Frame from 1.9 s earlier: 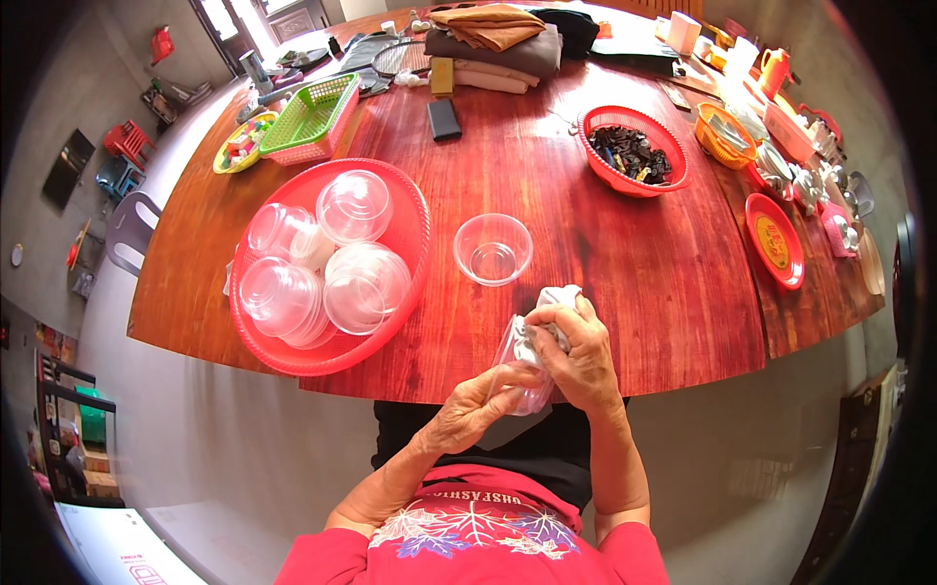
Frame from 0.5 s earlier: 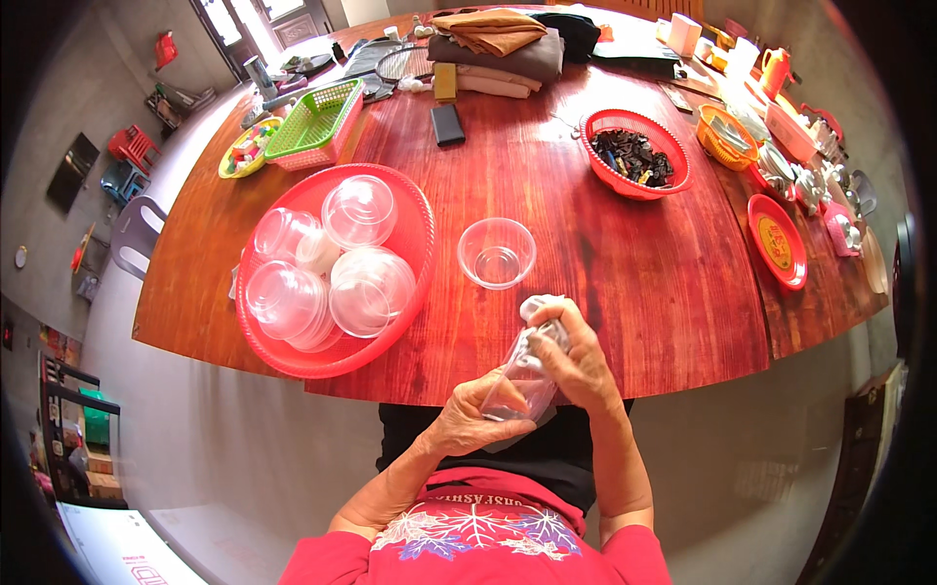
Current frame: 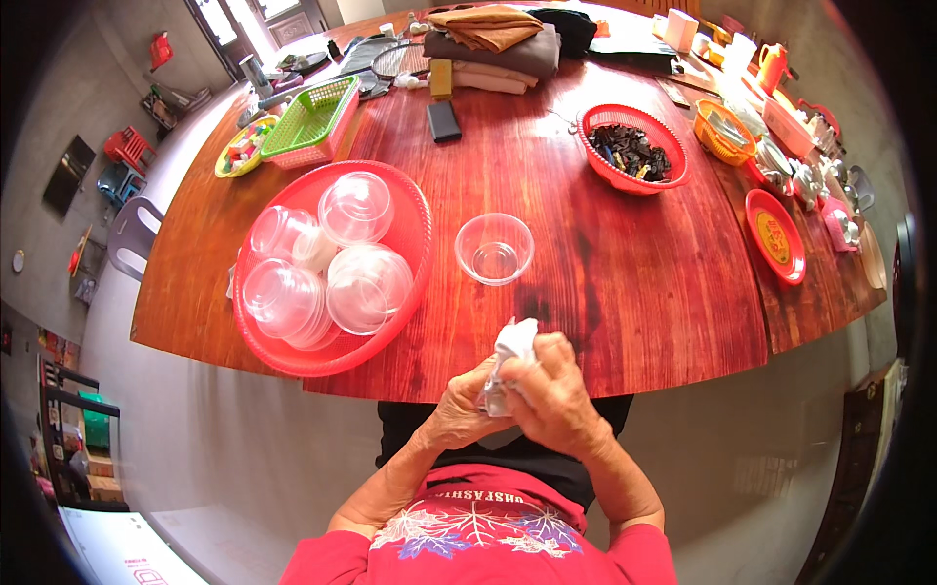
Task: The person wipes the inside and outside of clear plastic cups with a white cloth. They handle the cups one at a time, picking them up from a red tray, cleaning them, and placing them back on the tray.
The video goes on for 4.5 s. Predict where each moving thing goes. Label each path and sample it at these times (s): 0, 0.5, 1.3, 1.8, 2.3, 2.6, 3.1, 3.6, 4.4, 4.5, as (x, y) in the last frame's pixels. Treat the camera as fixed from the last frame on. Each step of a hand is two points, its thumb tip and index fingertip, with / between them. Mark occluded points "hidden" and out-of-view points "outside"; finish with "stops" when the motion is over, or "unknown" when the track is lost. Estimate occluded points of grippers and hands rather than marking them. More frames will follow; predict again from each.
clear plastic cup: (505, 388) (521, 397) (523, 371) (521, 377) (493, 328) (472, 337) (478, 359) (479, 362) (463, 366) (469, 365)
white cloth: (509, 358) (547, 345) (546, 318) (550, 322) (543, 344) (526, 346) (501, 358) (498, 337) (472, 343) (466, 346)
left hand: (524, 419)/(529, 373) (512, 450)/(526, 406) (530, 418)/(516, 399) (509, 436)/(487, 413) (484, 350)/(474, 304) (444, 340)/(477, 305) (455, 352)/(475, 302) (433, 349)/(489, 322) (450, 357)/(472, 332) (421, 355)/(468, 326)
right hand: (507, 391)/(506, 370) (540, 369)/(541, 347) (546, 321)/(546, 316) (557, 328)/(552, 325) (541, 357)/(546, 346) (528, 354)/(530, 345) (507, 390)/(503, 374) (498, 362)/(501, 329) (469, 365)/(471, 340) (478, 371)/(485, 359)

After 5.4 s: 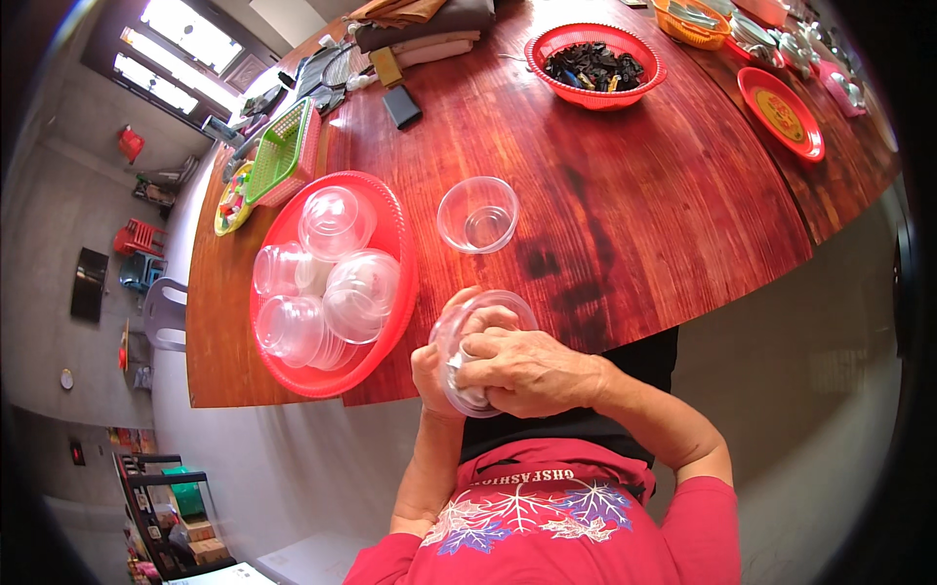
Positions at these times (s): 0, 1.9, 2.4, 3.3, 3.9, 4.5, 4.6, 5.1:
clear plastic cup: (483, 348) (486, 334) (505, 352) (518, 345) (510, 344) (509, 337) stops
white cloth: (467, 371) (490, 381) (483, 304) (523, 300) (499, 320) (507, 310) (497, 326) (551, 326)
left hand: (433, 348)/(484, 293) (428, 336)/(463, 285) (445, 315)/(494, 295) (461, 314)/(515, 303) (449, 314)/(504, 302) (441, 314)/(508, 293) (442, 316)/(512, 301) (543, 361)/(476, 280)
right hand: (483, 390)/(471, 388) (499, 410)/(472, 383) (501, 336)/(472, 305) (527, 336)/(510, 312) (507, 343)/(486, 317) (506, 327)/(502, 297) (496, 345)/(485, 315) (550, 364)/(528, 326)

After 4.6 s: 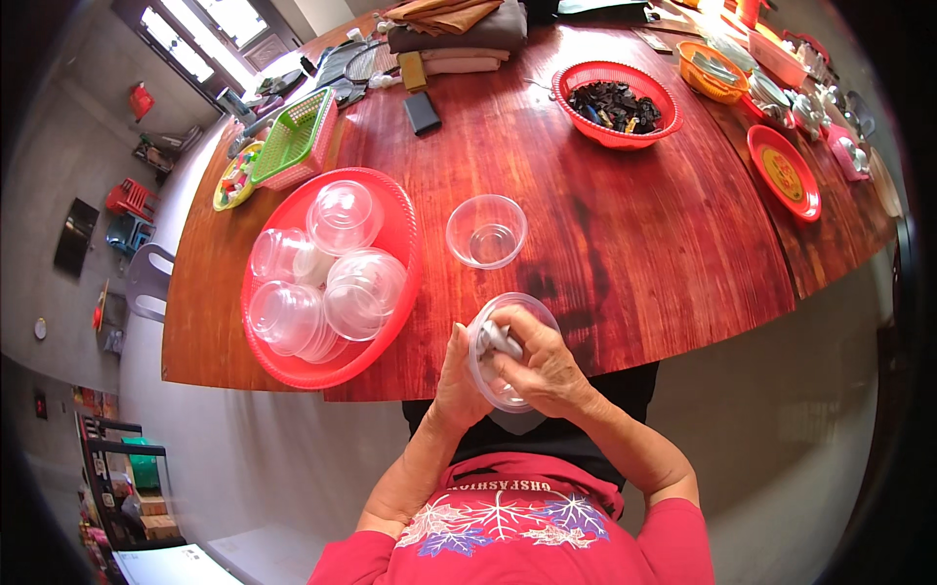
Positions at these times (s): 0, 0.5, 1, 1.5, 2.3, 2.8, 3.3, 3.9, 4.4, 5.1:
clear plastic cup: (509, 352) (511, 350) (531, 376) (528, 364) (515, 324) (502, 327) (492, 323) (466, 314) (476, 317) (496, 320)
white cloth: (498, 339) (555, 345) (535, 316) (559, 308) (496, 370) (572, 285) (515, 374) (528, 358) (587, 289) (509, 306)
left hand: (443, 324)/(511, 318) (537, 378)/(480, 293) (549, 417)/(495, 321) (516, 381)/(472, 295) (522, 372)/(510, 341) (518, 366)/(500, 337) (489, 353)/(474, 329) (485, 344)/(460, 323) (486, 341)/(465, 320) (499, 347)/(497, 327)
right hand: (495, 358)/(488, 328) (548, 381)/(534, 342) (536, 333)/(524, 315) (554, 319)/(550, 305) (505, 386)/(489, 357) (569, 292)/(560, 272) (524, 384)/(514, 359) (541, 371)/(529, 334) (649, 283)/(633, 261) (513, 322)/(508, 292)

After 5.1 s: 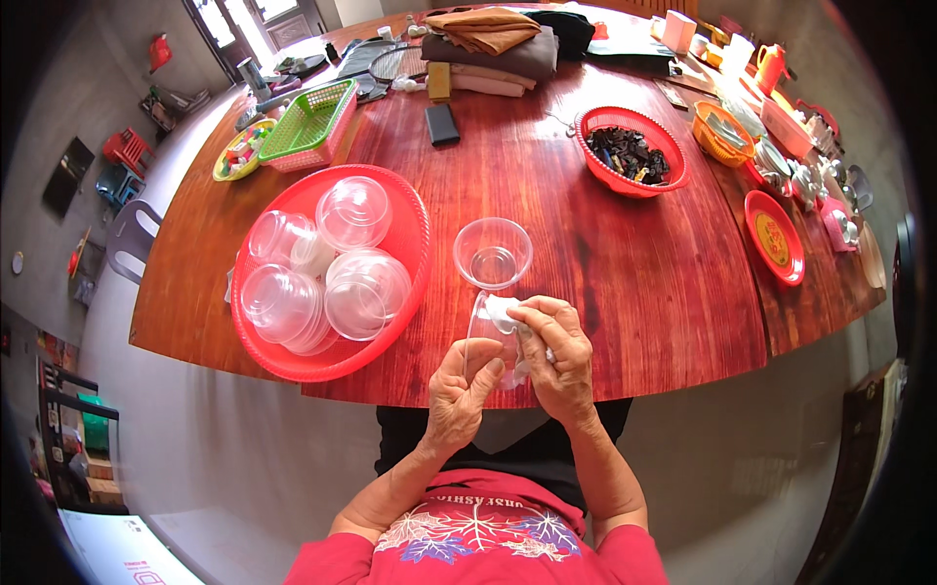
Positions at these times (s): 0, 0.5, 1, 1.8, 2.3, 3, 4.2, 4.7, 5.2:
clear plastic cup: (496, 339) (516, 355) (491, 336) (485, 341) (503, 353) (509, 359) (489, 343) (479, 345) (490, 346)
white cloth: (512, 328) (518, 321) (460, 357) (519, 311) (536, 331) (505, 313) (532, 315) (521, 330) (523, 342)
left hand: (496, 365)/(496, 346) (507, 386)/(514, 371) (456, 342)/(473, 327) (455, 344)/(471, 336) (480, 363)/(490, 344) (496, 389)/(508, 362) (449, 330)/(487, 306) (444, 338)/(475, 322) (487, 370)/(507, 351)
right hand: (514, 344)/(514, 315) (529, 325)/(522, 311) (488, 395)/(476, 369) (526, 337)/(523, 306) (547, 342)/(545, 324) (514, 340)/(504, 320) (527, 353)/(533, 333) (514, 358)/(509, 323) (492, 373)/(489, 351)

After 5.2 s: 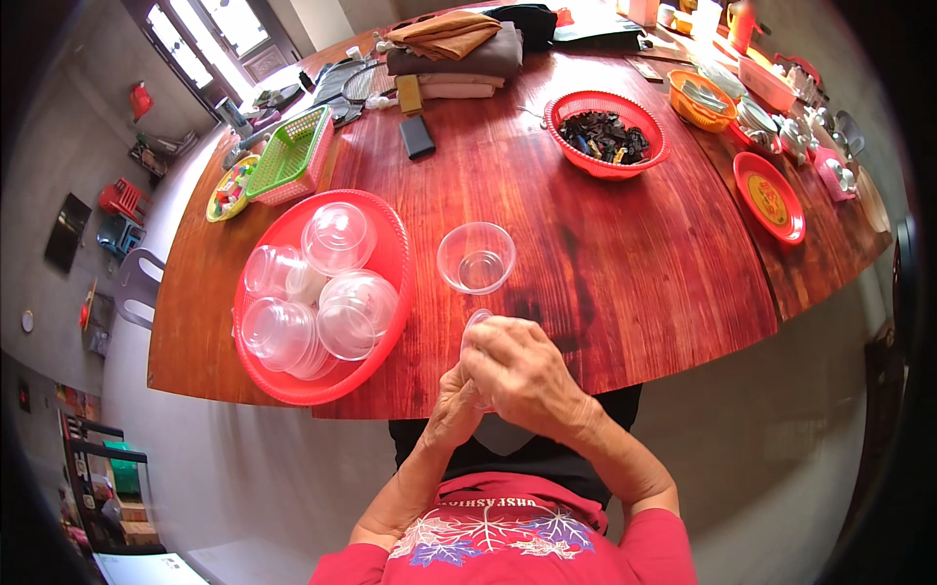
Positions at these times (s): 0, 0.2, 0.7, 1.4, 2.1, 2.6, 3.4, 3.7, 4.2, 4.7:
clear plastic cup: (480, 351) (507, 374) (483, 341) (495, 330) (416, 305) (264, 322) (254, 332) (261, 336) (250, 325) (250, 325)
clear plastic cup: (476, 259) (476, 259) (476, 259) (476, 259) (476, 259) (476, 259) (476, 259) (476, 259) (476, 259) (497, 295)
white cloth: (510, 343) (512, 348) (531, 324) (464, 344) (556, 347) (537, 365) (531, 367) (551, 339) (560, 323) (558, 325)
left hand: (479, 375)/(498, 354) (488, 386)/(509, 382) (440, 332)/(465, 306) (412, 338)/(495, 315) (435, 349)/(434, 329) (240, 341)/(237, 315) (265, 342)/(230, 337) (279, 345)/(238, 330) (479, 341)/(444, 305) (464, 297)/(447, 267)
right hand: (482, 378)/(474, 356) (496, 332)/(495, 322) (536, 321)/(528, 302) (483, 389)/(468, 358) (566, 364)/(557, 345) (557, 370)/(537, 356) (548, 373)/(533, 361) (569, 345)/(555, 333) (577, 330)/(569, 315) (575, 330)/(568, 313)

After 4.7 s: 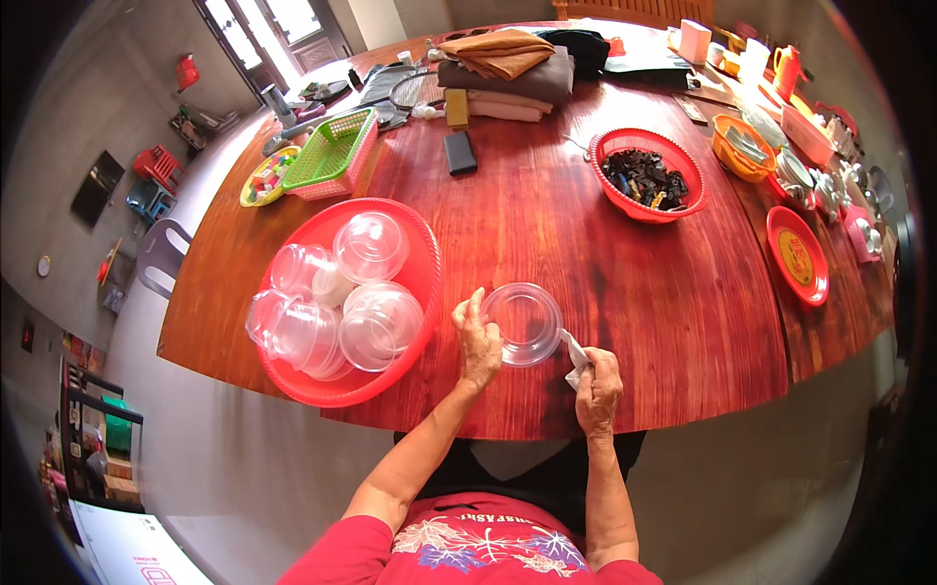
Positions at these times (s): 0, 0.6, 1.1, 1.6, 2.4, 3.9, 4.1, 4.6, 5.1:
clear plastic cup: (520, 323) (538, 359) (546, 375) (536, 376) (540, 362) (495, 389) (503, 397) (507, 413) (516, 415)
white cloth: (575, 361) (535, 348) (522, 363) (524, 366) hidden (480, 402) (539, 373) (529, 345) (534, 347)
left hand: (487, 320)/(474, 288) (512, 363)/(504, 335) (508, 353)/(521, 335) (490, 360)/(509, 344) (509, 362)/(512, 328) (452, 378)/(487, 334) (463, 379)/(496, 344) (469, 382)/(506, 354) (486, 385)/(516, 359)
right hand: (591, 368)/(587, 351) (530, 371)/(537, 345) (512, 392)/(509, 376) (522, 393)/(529, 380) (514, 392)/(506, 371) (497, 439)/(487, 419) (546, 405)/(543, 385) (522, 386)/(526, 343) (526, 388)/(529, 350)

